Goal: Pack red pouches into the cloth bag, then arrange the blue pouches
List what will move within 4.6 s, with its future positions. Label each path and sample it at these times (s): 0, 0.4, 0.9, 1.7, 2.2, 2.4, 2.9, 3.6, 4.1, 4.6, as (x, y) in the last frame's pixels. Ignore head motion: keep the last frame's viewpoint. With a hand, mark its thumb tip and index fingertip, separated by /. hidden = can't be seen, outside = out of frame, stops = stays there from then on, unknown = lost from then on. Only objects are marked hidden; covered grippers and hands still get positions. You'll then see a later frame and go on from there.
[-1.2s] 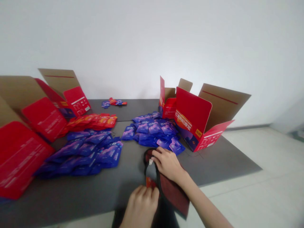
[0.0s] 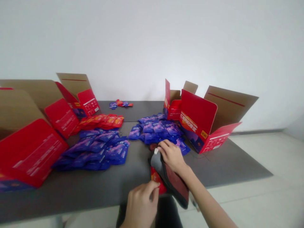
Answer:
maroon and gray cloth bag: (170, 177) (175, 170) (164, 188) (161, 197) (161, 197) (169, 178) (182, 174) (173, 170) (174, 164) (176, 165)
red pouch: (158, 181) (145, 182) (147, 180) (150, 158) (151, 158) (151, 174) (103, 107) (99, 119) (130, 120) (134, 120)
left hand: (153, 186)/(157, 190) (132, 185)/(127, 186) (140, 184)/(148, 181) (141, 195)/(149, 196) (142, 195)/(150, 197) (143, 181)/(146, 187) (98, 111)/(97, 115) (97, 122)/(93, 115) (129, 121)/(128, 117) (135, 124)/(134, 121)
right hand: (160, 147)/(159, 148) (184, 145)/(179, 145) (162, 166)/(158, 164) (145, 174)/(145, 174) (146, 173)/(146, 174) (156, 152)/(155, 153) (190, 146)/(186, 146) (180, 151)/(176, 152) (183, 151)/(179, 152) (185, 155)/(181, 154)

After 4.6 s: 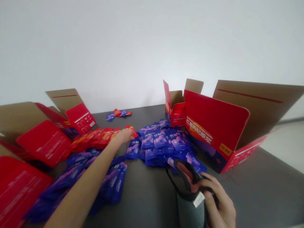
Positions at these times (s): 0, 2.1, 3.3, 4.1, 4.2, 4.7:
maroon and gray cloth bag: (191, 201) (272, 176) (279, 181) stops
red pouch: (132, 132) (124, 135) stops
blue pouch: (114, 182) (114, 182) (115, 180) outside outside outside
left hand: (133, 138)/(132, 134) outside/(164, 217) outside/(73, 224) outside/(111, 208) outside/(106, 213) outside/(95, 210)
right hand: (204, 190)/(197, 187) (252, 151)/(249, 141) (117, 195)/(113, 190) outside outside (125, 160)/(125, 157)

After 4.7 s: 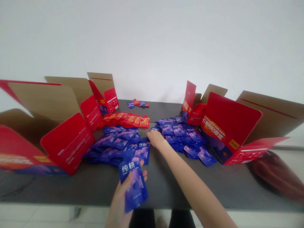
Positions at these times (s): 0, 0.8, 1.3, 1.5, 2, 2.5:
blue pouch: (133, 182) (141, 175) (147, 186) (145, 177) (155, 173) (157, 172)
blue pouch: (153, 132) (145, 172) (152, 183) (149, 173) (156, 177) (156, 176)
left hand: (134, 170)/(136, 162) (141, 164)/(151, 160) (153, 178)/(152, 162) (153, 174)/(153, 158) (167, 180)/(161, 156) (167, 175)/(162, 158)
right hand: (149, 140)/(149, 137) (150, 211)/(142, 195) (162, 184)/(164, 174) (158, 182)/(159, 181) (166, 173)/(163, 174) (164, 178)/(160, 172)

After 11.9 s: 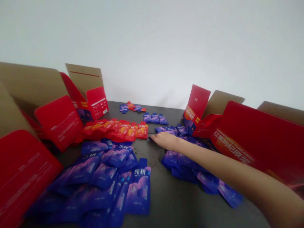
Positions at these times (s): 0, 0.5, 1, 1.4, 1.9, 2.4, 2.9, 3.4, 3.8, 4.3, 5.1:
blue pouch: (154, 138) (159, 153) (174, 220) (175, 219) (177, 221) outside (173, 211) (174, 216) (174, 216) (174, 220) (172, 216)
blue pouch: hidden hidden hidden (196, 163) (212, 176) outside outside outside outside outside outside
blue pouch: hidden hidden hidden hidden hidden hidden hidden (210, 160) (230, 184) outside outside
right hand: (157, 142)/(154, 142) (172, 156)/(159, 153) outside (185, 174)/(179, 161) (211, 180)/(195, 168) outside outside (206, 168)/(197, 149) (231, 185)/(217, 169) outside (225, 187)/(219, 165)

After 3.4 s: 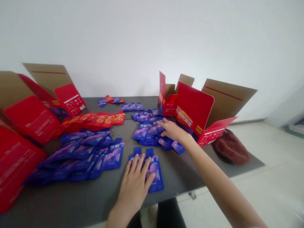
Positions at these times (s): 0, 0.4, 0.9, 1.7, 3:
blue pouch: (154, 172) (154, 171) (155, 172) (153, 171) (151, 182)
blue pouch: (166, 129) (171, 138) (169, 167) stops
blue pouch: hidden hidden hidden (169, 132) (155, 166)
left hand: (153, 174)/(151, 158) (153, 174)/(151, 157) (153, 175)/(150, 158) (152, 174)/(149, 158) (147, 171)/(146, 158)
right hand: (163, 134)/(157, 123) (170, 138)/(163, 131) (177, 192)/(167, 179) (170, 141)/(166, 129) (164, 186)/(157, 175)

